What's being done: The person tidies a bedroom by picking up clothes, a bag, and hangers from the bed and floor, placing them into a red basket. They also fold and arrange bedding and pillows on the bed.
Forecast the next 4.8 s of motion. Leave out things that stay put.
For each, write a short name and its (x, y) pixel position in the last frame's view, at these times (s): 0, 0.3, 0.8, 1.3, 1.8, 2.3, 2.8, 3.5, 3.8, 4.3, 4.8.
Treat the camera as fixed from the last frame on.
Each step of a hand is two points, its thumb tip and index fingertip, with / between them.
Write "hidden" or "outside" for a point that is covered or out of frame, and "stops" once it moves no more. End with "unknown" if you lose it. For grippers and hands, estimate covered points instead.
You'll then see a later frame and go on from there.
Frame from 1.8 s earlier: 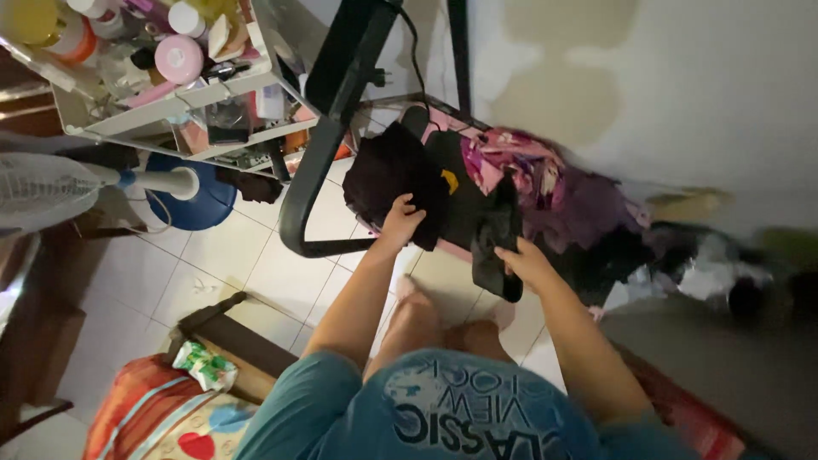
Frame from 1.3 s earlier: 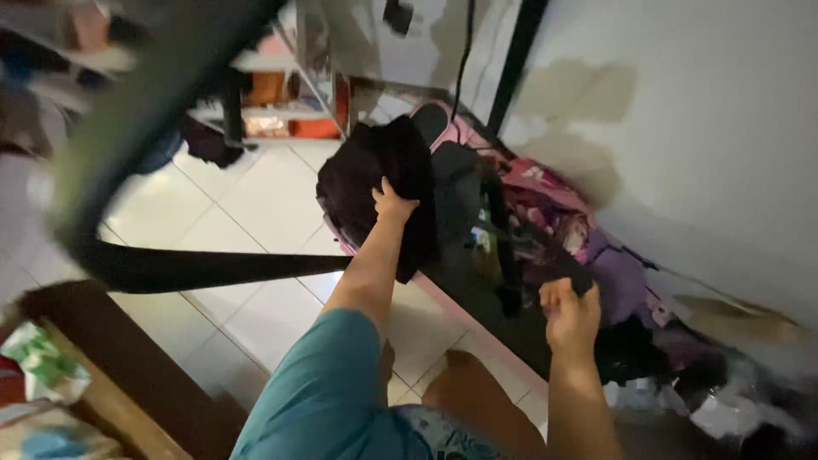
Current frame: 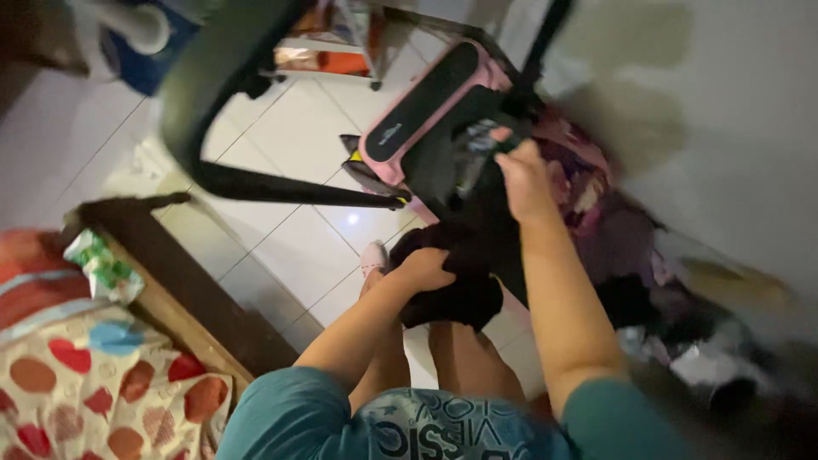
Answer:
black tote bag: (476, 166) (459, 145) (482, 167) (475, 167) (470, 153) (457, 175) (450, 148) (453, 104) stops
dark maroon garment: (450, 279) (467, 264) (502, 260) (496, 272) (488, 286) (492, 279) (436, 262) (484, 215) (502, 189) (480, 189) (470, 215)
pink patterned garment: (571, 172) (571, 172) (571, 172) (571, 172) (571, 172) (571, 172) (571, 172) (571, 172) (567, 173) (539, 190) (533, 173)
lilac garment: (620, 243) (620, 243) (620, 243) (620, 243) (620, 243) (620, 243) (620, 243) (620, 243) (620, 243) (620, 243) (603, 232)
left hand: (452, 276)/(446, 264) (467, 263)/(462, 248) (494, 247)/(490, 233) (496, 269)/(494, 259) (480, 286)/(479, 268) (485, 279)/(486, 265) (440, 262)/(436, 250) (464, 214)/(467, 206) (489, 184)/(488, 169) (498, 190)/(503, 199) (502, 167)/(511, 172)
right hand: (502, 162)/(500, 142) (470, 150)/(476, 141) (534, 204)/(532, 194) (538, 191)/(542, 191) (472, 211)/(493, 211) (498, 177)/(509, 163) (476, 119)/(475, 112) (551, 229)/(562, 224) (559, 207)/(594, 206) (496, 235)/(506, 219) (580, 247)/(616, 247)

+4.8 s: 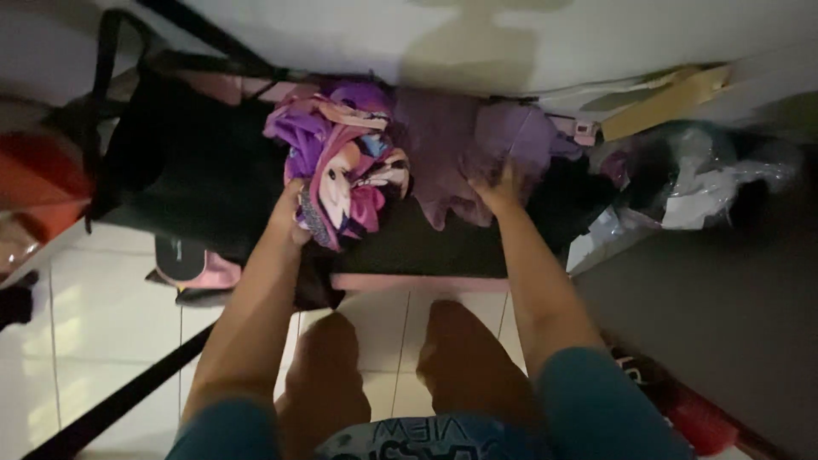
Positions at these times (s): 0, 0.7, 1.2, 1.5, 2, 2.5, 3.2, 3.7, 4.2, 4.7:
dark maroon garment: (313, 262) (294, 221) (319, 344) (163, 251) hidden hidden outside outside outside outside
pink patterned garment: (339, 160) (344, 159) hidden hidden hidden outside outside (695, 451) (693, 412) (693, 412)
lilac garment: (473, 153) (437, 152) outside hidden hidden hidden outside outside (700, 339) (700, 339)
left hand: (306, 179)/(323, 174) (344, 202)/(353, 200) (274, 366)/(306, 320) outside unknown
right hand: (472, 181)/(507, 151) (420, 203)/(416, 193) outside/(287, 452) outside unknown

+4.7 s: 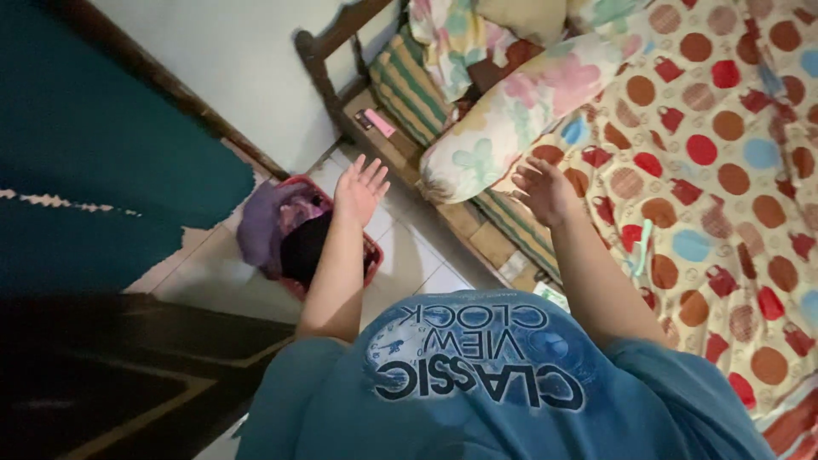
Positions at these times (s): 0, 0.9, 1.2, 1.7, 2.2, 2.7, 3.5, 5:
brown wallet: (486, 74) (486, 74) (486, 74) (486, 74) (486, 74) (483, 61) (463, 52) (447, 56)
left hand: (350, 169)/(363, 157) (447, 70)/(453, 69) (435, 14)/(441, 16) (421, 19)/(426, 24) (413, 35)/(418, 41) (406, 37)/(410, 43) (454, 49)/(440, 50) (436, 43)/(452, 51)
right hand: (542, 163)/(528, 162) (596, 102)/(585, 102) (522, 64)/(511, 68) (472, 97)/(473, 87) (471, 97)/(474, 91) (487, 57)/(494, 55) (473, 44)/(471, 49) (477, 40)/(475, 36)

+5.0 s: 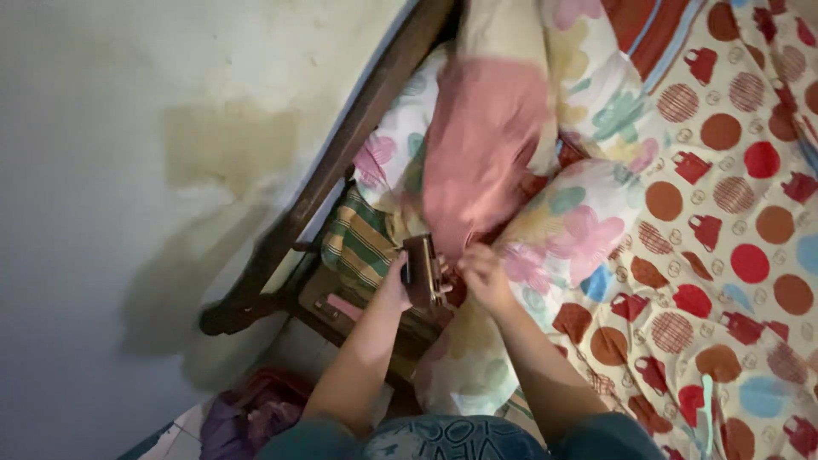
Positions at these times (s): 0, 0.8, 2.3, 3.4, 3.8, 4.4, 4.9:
brown wallet: (423, 271) (503, 453) outside outside outside outside outside
dusty pink cloth: (483, 153) outside outside outside outside outside hidden
left hand: (404, 252)/(428, 257) (516, 410)/(553, 392) outside outside outside outside outside
right hand: (466, 270)/(462, 263) outside outside outside outside outside outside

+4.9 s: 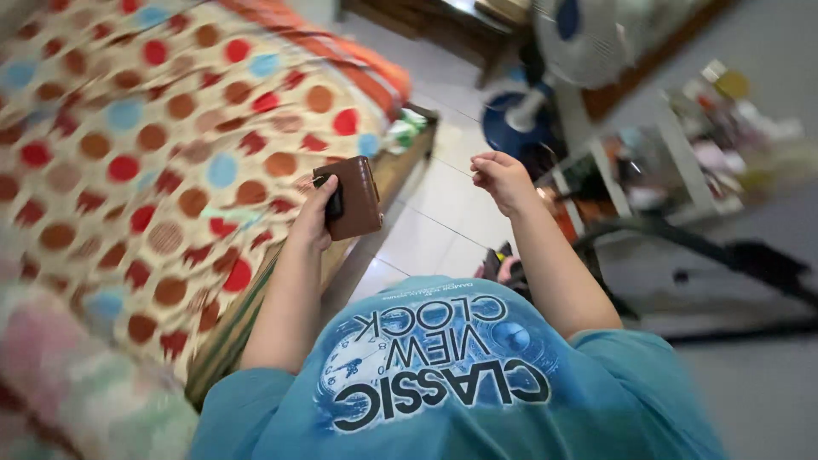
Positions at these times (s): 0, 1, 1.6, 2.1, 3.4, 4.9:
brown wallet: (349, 198) (501, 78) (576, 48) (649, 82) (726, 116) hidden
left hand: (332, 179)/(344, 179) (499, 49)/(507, 67) (583, 22)/(581, 36) (672, 54)/(663, 70) (612, 73)/(609, 88) (202, 427)/(198, 410)
right hand: (481, 161)/(477, 160) (589, 132)/(590, 131) (664, 109)/(661, 110) (647, 95)/(658, 91) (673, 101)/(689, 90) (208, 194)/(198, 189)

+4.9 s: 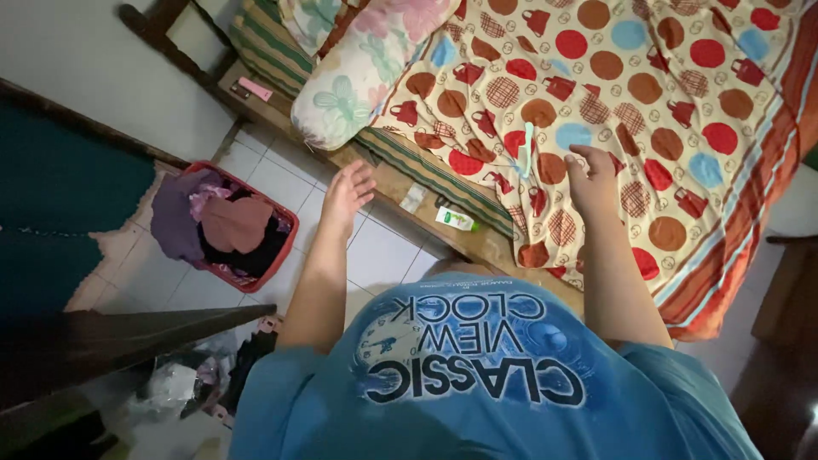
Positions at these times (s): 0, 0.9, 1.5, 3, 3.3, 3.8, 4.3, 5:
flat floral pillow: (311, 18) (311, 18) (311, 18) (338, 25) (361, 7) (344, 7) (450, 6) (444, 209)
left hand: (347, 171)/(359, 162) (316, 53)/(328, 56) outside outside outside outside outside (413, 148)/(433, 150)
right hand: (568, 161)/(573, 149) (499, 34)/(500, 36) (413, 14)/(416, 18) (357, 11)/(362, 19) outside outside outside (411, 179)/(410, 178)

